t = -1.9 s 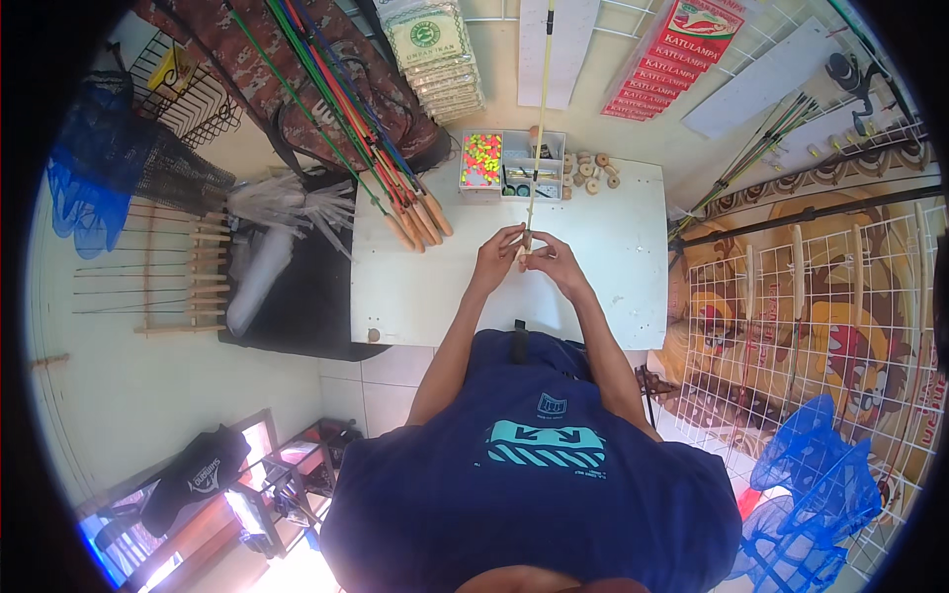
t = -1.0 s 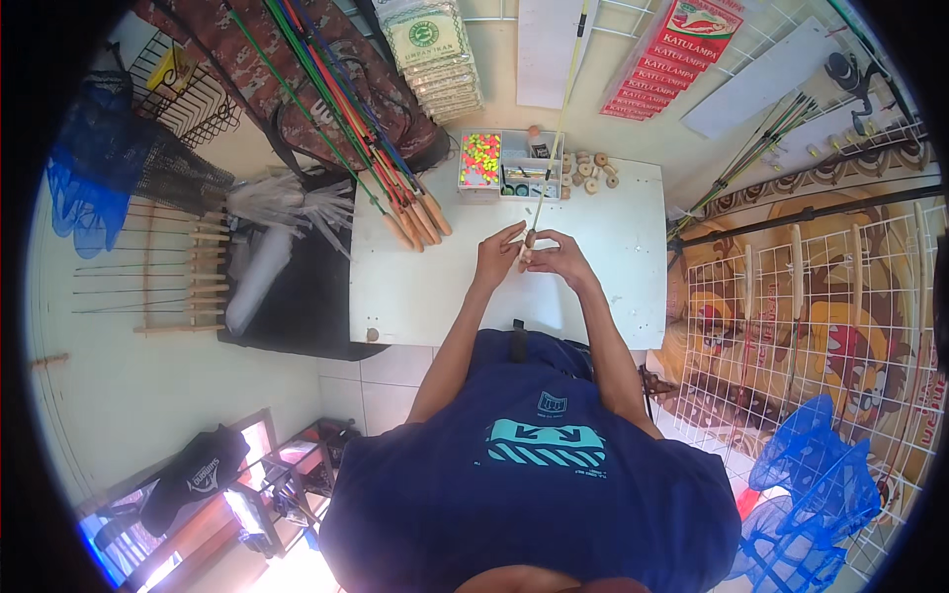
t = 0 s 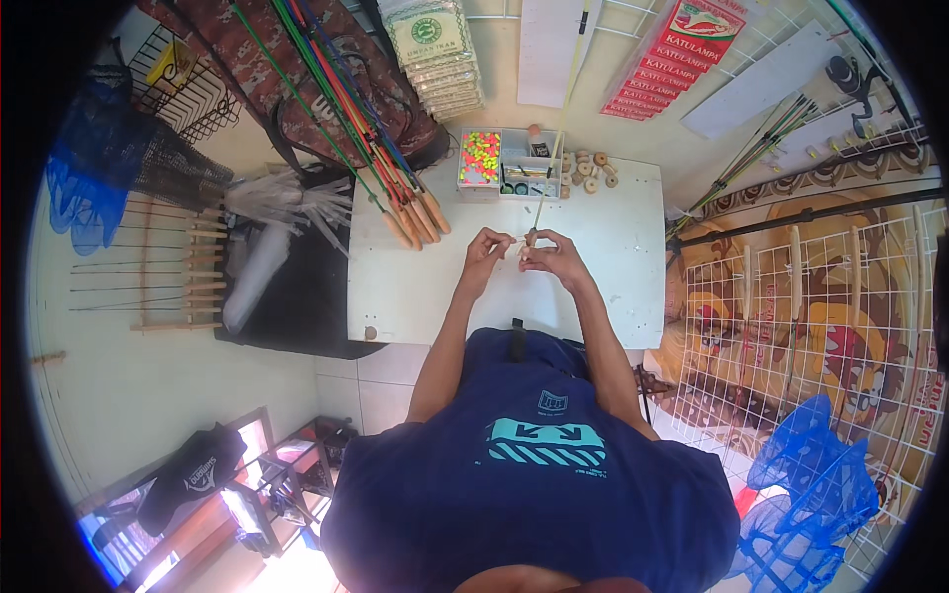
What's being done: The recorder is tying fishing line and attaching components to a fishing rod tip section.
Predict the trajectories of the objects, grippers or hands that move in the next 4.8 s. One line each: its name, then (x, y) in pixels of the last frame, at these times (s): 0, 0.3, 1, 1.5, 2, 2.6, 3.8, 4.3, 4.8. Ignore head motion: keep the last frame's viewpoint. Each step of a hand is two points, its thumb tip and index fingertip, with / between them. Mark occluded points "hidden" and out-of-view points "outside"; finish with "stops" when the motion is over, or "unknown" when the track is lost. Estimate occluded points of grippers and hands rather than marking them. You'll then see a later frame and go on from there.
yellow fishing rod with wooden handle: (555, 145) (560, 145) (563, 143) (556, 131) (560, 135) (568, 170) (692, 313) (695, 285) (722, 327)
left hand: (509, 245)/(508, 241) (514, 252)/(512, 252) (516, 275)/(520, 272) (536, 212)/(530, 188) (549, 206)/(549, 198) (568, 242)/(573, 224) (649, 380)/(651, 340) (761, 423)/(771, 373) (720, 402)/(723, 384)
right hand: (525, 250)/(527, 242) (525, 250)/(527, 239) (528, 249)/(530, 237) (526, 254)/(525, 243) (533, 264)/(532, 245) (529, 300)/(546, 276) (652, 376)/(652, 362) (631, 385)/(629, 375) (643, 390)/(640, 377)

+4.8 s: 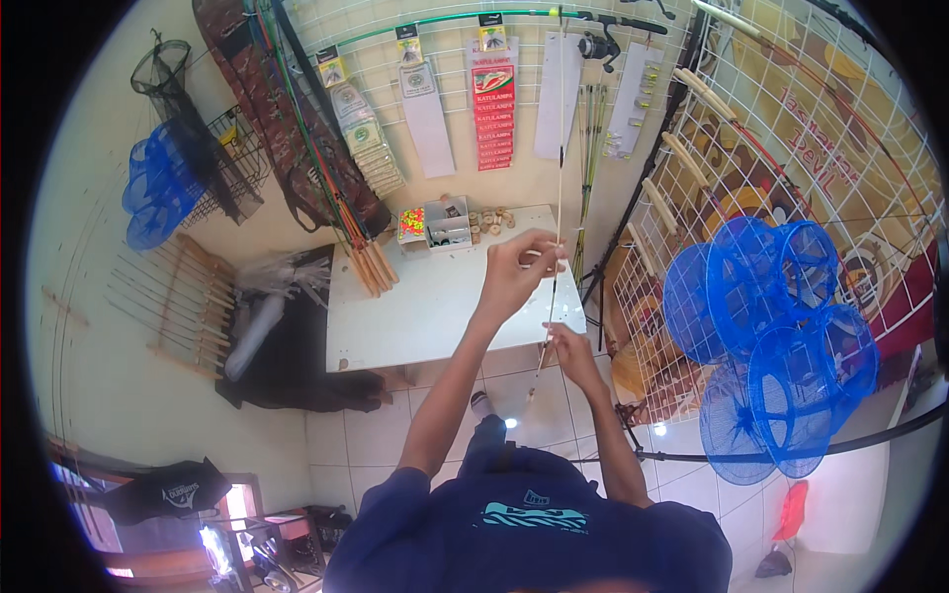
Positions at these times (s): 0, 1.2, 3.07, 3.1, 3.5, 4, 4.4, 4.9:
yellow fishing rod with wooden handle: (559, 230) (608, 281) (655, 266) (655, 266) (652, 270) hidden hidden hidden
left hand: (556, 252)/(557, 244) (596, 265)/(602, 260) (656, 256)/(665, 249) (656, 256)/(666, 249) (653, 255)/(664, 248) (637, 259)/(645, 255) (565, 267)/(569, 270) (409, 265)/(410, 265)
right hand: (554, 337)/(547, 326) (612, 290)/(611, 284) (650, 274)/(658, 268) (651, 274)/(659, 267) (647, 282)/(659, 272) (640, 290)/(650, 282) (587, 293)/(586, 290) (529, 307)/(521, 306)

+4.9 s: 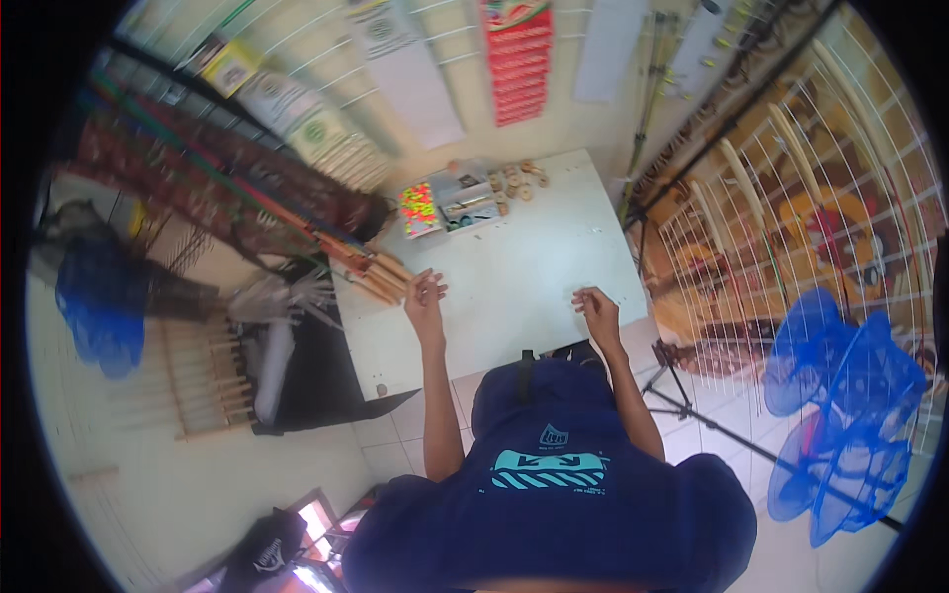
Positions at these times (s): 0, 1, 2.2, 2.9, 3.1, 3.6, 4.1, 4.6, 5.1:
green fishing rod with wooden handle: hidden (242, 181) (252, 165) (423, 38) (407, 34) (410, 54) (431, 147) stops
small wooden line spool: hidden (512, 196) (512, 196) (512, 196) (512, 196) (512, 196) (512, 196) (523, 198) (531, 199)
left hand: (434, 276)/(433, 270) (304, 243)/(298, 240) (390, 276)/(387, 267) (464, 225)/(459, 211) (460, 220)/(454, 208) (463, 225)/(456, 210) (475, 278)/(450, 247) (483, 316)/(476, 299) (467, 313)/(460, 301)
right hand: (586, 295)/(577, 293) (407, 266)/(401, 265) (430, 295)/(420, 284) (480, 261)/(470, 249) (476, 255)/(468, 246) (479, 260)/(473, 244) (524, 263)/(520, 244) (522, 215)/(516, 195) (537, 216)/(538, 198)

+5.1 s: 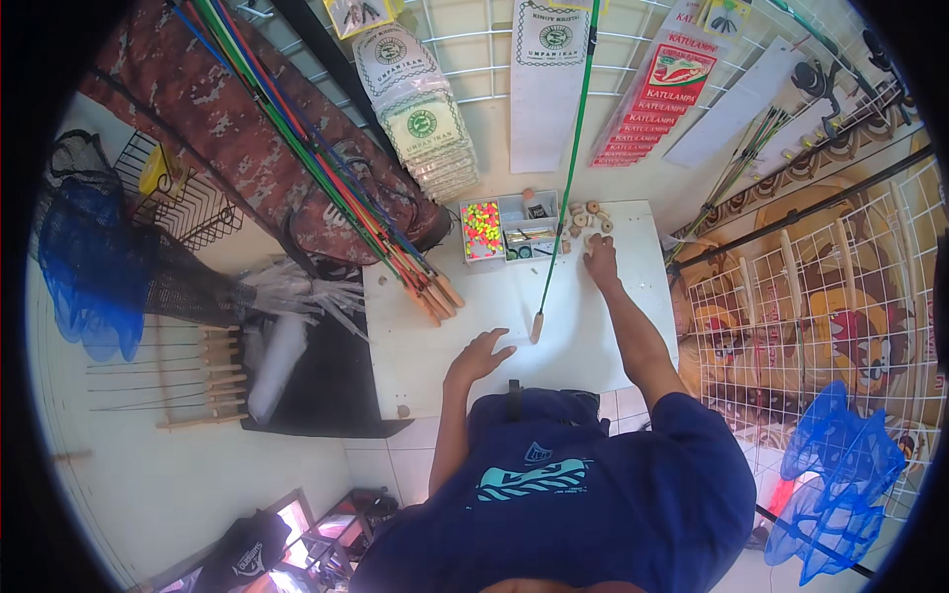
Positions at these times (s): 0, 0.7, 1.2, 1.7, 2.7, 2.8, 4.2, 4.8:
small wooden line spool: (592, 243) (582, 287) (562, 353) (543, 351) (552, 361) (553, 360) (550, 366) (550, 368)
left hand: (514, 350)/(503, 334) (527, 346)/(525, 329) (564, 345)/(565, 314) (548, 337)/(544, 310) (551, 347)/(555, 324) stops
right hand: (584, 258)/(589, 239) (580, 282)/(582, 274) (572, 338)/(574, 315) (569, 327)/(568, 316) (572, 342)/(576, 334) stops

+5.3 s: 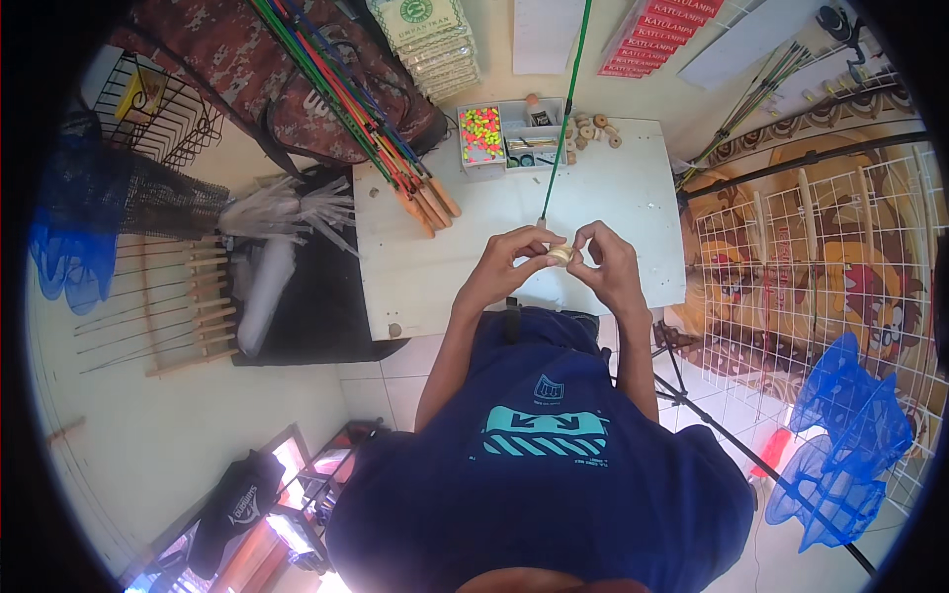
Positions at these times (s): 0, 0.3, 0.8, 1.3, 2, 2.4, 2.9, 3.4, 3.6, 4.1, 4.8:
small wooden line spool: (559, 255) (557, 266) (549, 252) (542, 242) (550, 249) (532, 238) (515, 239) (482, 251) (486, 255) (505, 238) (534, 241)
thin loop of line: hidden hidden hidden hidden (565, 235) (553, 242) (539, 251) (592, 228) (580, 233) (555, 205) (555, 205)
left hand: (554, 260)/(562, 242) (549, 271)/(558, 253) (552, 261)/(560, 242) (545, 251)/(544, 231) (548, 259)/(545, 236) (527, 242)/(525, 225) (513, 239)/(514, 228) (490, 250)/(485, 245) (492, 260)/(487, 248) (509, 253)/(497, 221) (527, 256)/(520, 223)
right hand: (576, 259)/(584, 246) (568, 267)/(579, 253) (559, 262)/(576, 258) (551, 250)/(562, 240) (578, 236)/(573, 221) (554, 247)/(546, 253) (563, 253)/(557, 251) (607, 222)/(594, 227) (598, 228)/(588, 232) (573, 218)/(576, 212) (536, 259)/(539, 225)

